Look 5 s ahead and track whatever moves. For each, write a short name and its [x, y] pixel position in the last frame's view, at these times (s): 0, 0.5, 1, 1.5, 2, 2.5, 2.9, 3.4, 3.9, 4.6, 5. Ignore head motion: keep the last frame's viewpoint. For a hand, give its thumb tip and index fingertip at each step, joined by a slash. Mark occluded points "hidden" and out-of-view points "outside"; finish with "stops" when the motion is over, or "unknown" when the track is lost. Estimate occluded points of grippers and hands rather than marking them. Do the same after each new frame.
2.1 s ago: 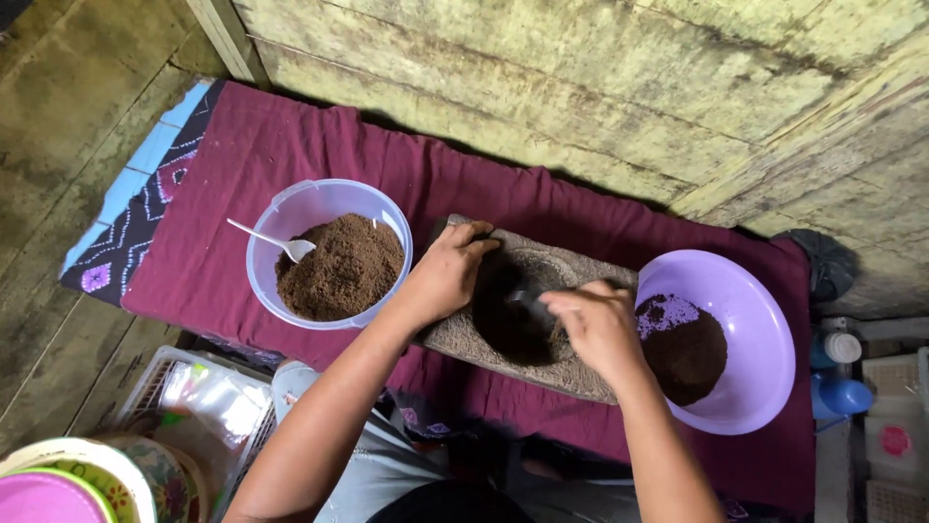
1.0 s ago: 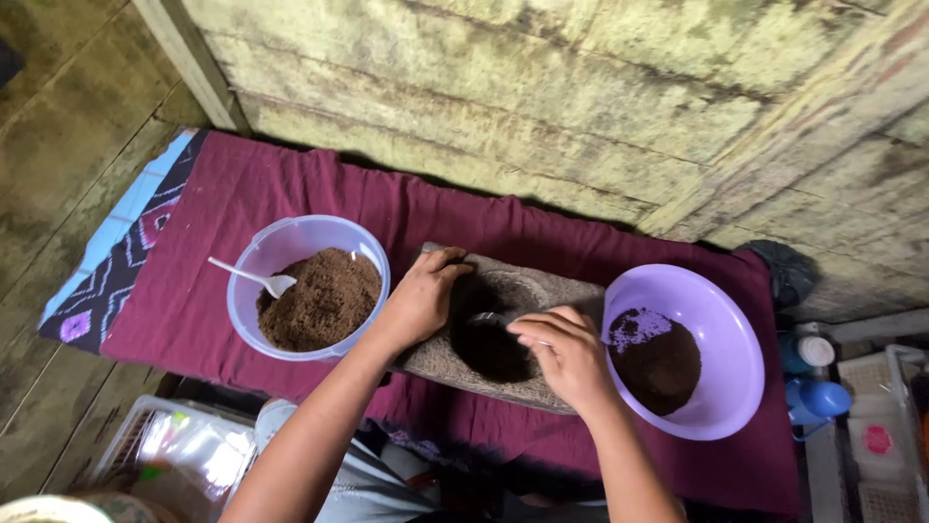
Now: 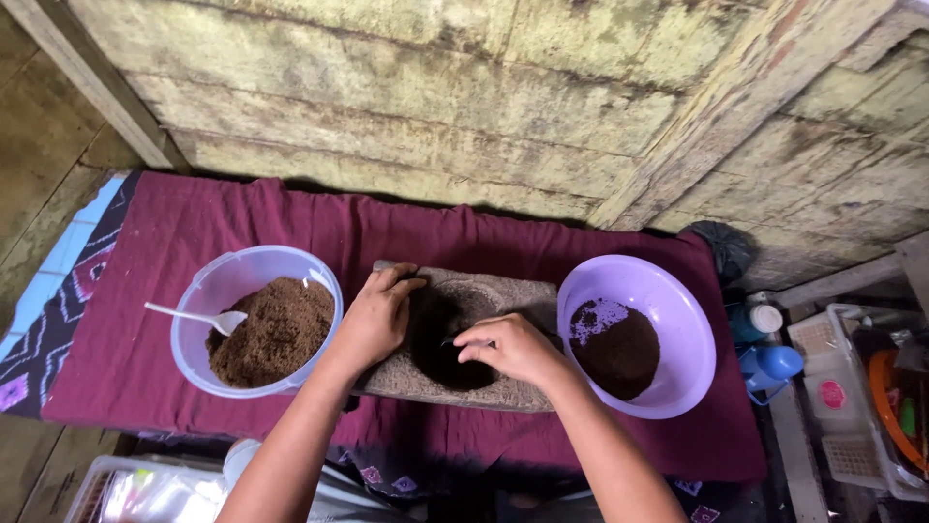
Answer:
metal spoon: [459, 340] [475, 336] [473, 312] [466, 351] [463, 333] [458, 343] [470, 349] [486, 299] [309, 298] [281, 317] [264, 284]
left hand: [404, 299]/[424, 284] [403, 300]/[422, 284] [402, 302]/[421, 285] [404, 302]/[421, 285] [404, 304]/[420, 285] [404, 304]/[420, 286] [404, 305]/[419, 286] [353, 284]/[368, 266] [149, 310]/[181, 285] [165, 311]/[180, 289] [163, 317]/[184, 282]
right hand: [459, 355]/[455, 347] [474, 336]/[487, 342] [483, 324]/[477, 324] [462, 357]/[458, 361] [475, 331]/[465, 329] [470, 340]/[460, 344] [472, 353]/[464, 357] [526, 297]/[508, 296] [336, 284]/[321, 282] [294, 299]/[281, 308] [284, 251]/[269, 261]

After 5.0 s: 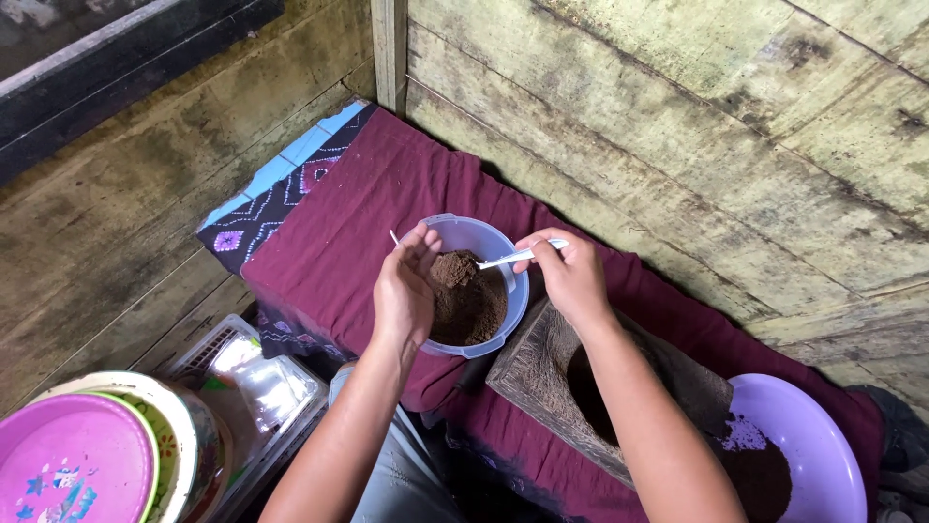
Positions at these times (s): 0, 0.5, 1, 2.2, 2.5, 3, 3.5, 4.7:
metal spoon: [501, 261] [530, 271] [674, 372] [682, 390] [639, 342] [497, 298] [490, 300] [679, 342]
left hand: [402, 248]/[421, 225] [434, 258]/[485, 241] [613, 312]/[623, 301] [601, 307]/[616, 299] [525, 258]/[558, 252] [378, 225]/[419, 210] [399, 233]/[427, 216] [567, 278]/[616, 281]
right hand: [533, 242]/[515, 245] [565, 252]/[548, 254] [712, 388]/[696, 375] [724, 410]/[706, 400] [693, 347]/[673, 340] [509, 290]/[506, 296] [513, 287]/[498, 292] [734, 334]/[713, 328]

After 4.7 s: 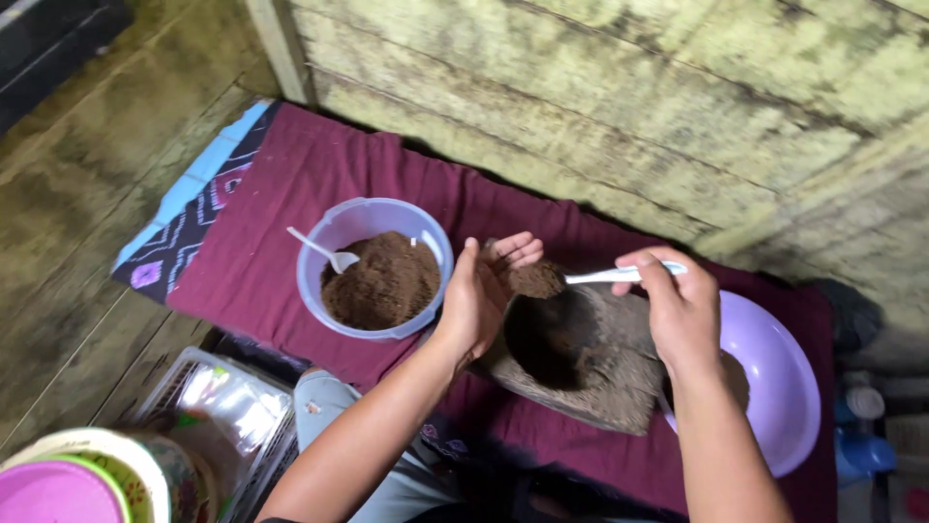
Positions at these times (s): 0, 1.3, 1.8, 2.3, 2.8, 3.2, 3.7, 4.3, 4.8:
metal spoon: [589, 278] [607, 336] [616, 324] [533, 269] [422, 275] [414, 281] [406, 233] [427, 237] [599, 304]
left hand: [475, 238]/[528, 231] [507, 281]/[530, 269] [529, 295]/[542, 281] [413, 227]/[441, 211] [307, 242]/[324, 225] [319, 242]/[336, 230] [303, 240]/[335, 213] [336, 242]/[389, 215] [543, 277]/[556, 259]
right hand: [637, 258]/[618, 257] [625, 364]/[614, 351] [646, 343]/[633, 330] [581, 262]/[566, 256] [428, 268]/[426, 271] [428, 262]/[424, 267] [435, 203]/[419, 210] [457, 207]/[441, 214] [641, 315]/[623, 305]

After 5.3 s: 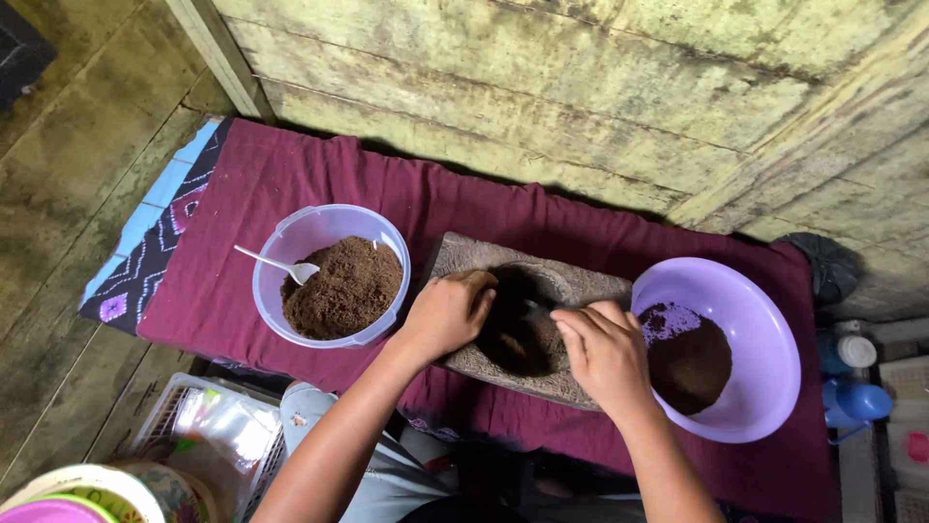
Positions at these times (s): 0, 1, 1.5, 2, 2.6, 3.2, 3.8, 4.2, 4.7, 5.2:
metal spoon: [549, 314] [535, 295] [540, 327] [536, 295] [536, 318] [540, 315] [547, 335] [548, 335] [558, 316] [547, 315]
left hand: [489, 293]/[495, 284] [479, 278]/[488, 277] [480, 281]/[489, 278] [480, 280]/[488, 278] [479, 280]/[486, 277] [479, 280]/[488, 277] [476, 278]/[486, 277] [477, 281]/[488, 279] stops
right hand: [564, 324]/[554, 319] [542, 308]/[531, 301] [547, 330]/[544, 331] [545, 309]/[535, 305] [543, 334]/[530, 325] [554, 323]/[543, 319] [562, 353]/[554, 339] [564, 351]/[557, 337] [581, 330]/[570, 314] [554, 315]/[544, 315]

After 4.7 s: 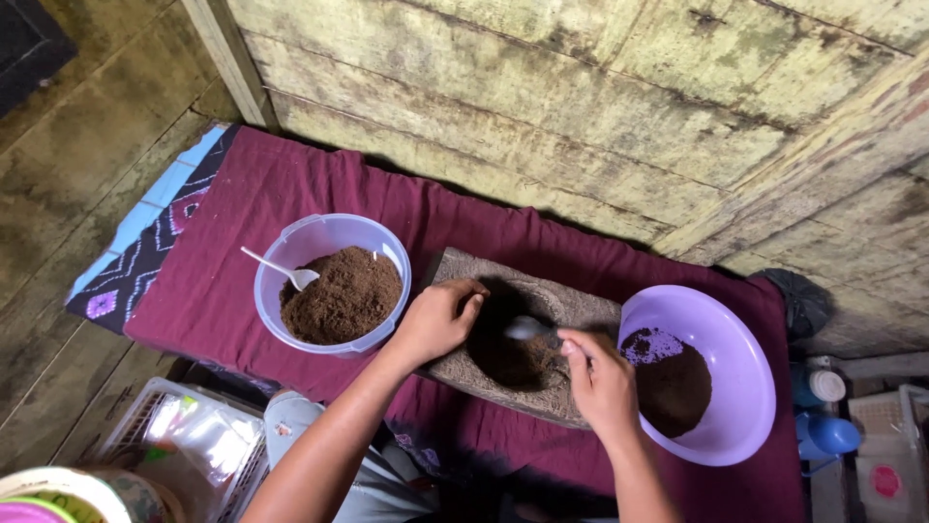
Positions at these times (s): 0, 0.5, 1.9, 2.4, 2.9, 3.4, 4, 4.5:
metal spoon: [552, 334] [541, 332] [355, 287] [361, 269] [343, 244] [471, 260] [542, 333] [544, 333]
left hand: [478, 299]/[486, 295] [481, 301]/[486, 299] [280, 263]/[295, 254] [262, 259]/[270, 232] [270, 268]/[315, 236] [359, 248]/[409, 223] [485, 306]/[497, 294] [455, 282]/[476, 272]
right hand: [573, 349]/[563, 332] [549, 332]/[538, 332] [359, 278]/[357, 289] [378, 252]/[365, 259] [365, 217]/[352, 226] [502, 236]/[484, 240] [557, 354]/[542, 341] [564, 364]/[548, 352]

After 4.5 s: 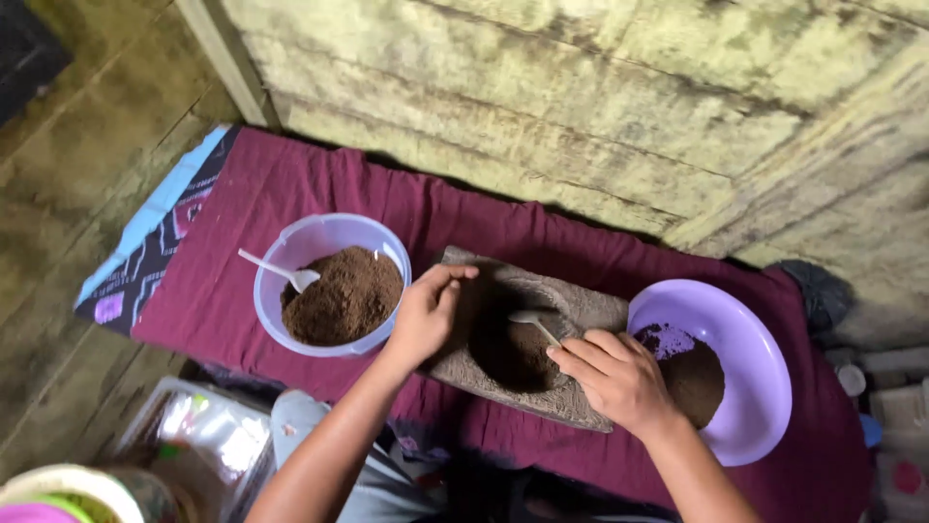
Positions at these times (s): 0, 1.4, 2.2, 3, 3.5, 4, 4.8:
metal spoon: [547, 334] [560, 300] [314, 280] [361, 291] [329, 282] [311, 286] [356, 281]
white plastic spoon: [280, 272] [280, 272] [257, 274] [295, 288] [293, 292] [290, 290] [289, 279]
left hand: [455, 283]/[476, 272] [372, 299]/[394, 289] [254, 272]/[263, 272] [295, 296]/[296, 299] [292, 291]/[292, 299] [284, 292]/[285, 297] [294, 287]/[284, 295]
right hand: [567, 366]/[551, 354] [598, 298]/[583, 291] [319, 268]/[316, 278] [369, 290]/[378, 297] [340, 283]/[337, 284] [320, 277]/[321, 289] [362, 264]/[369, 273]

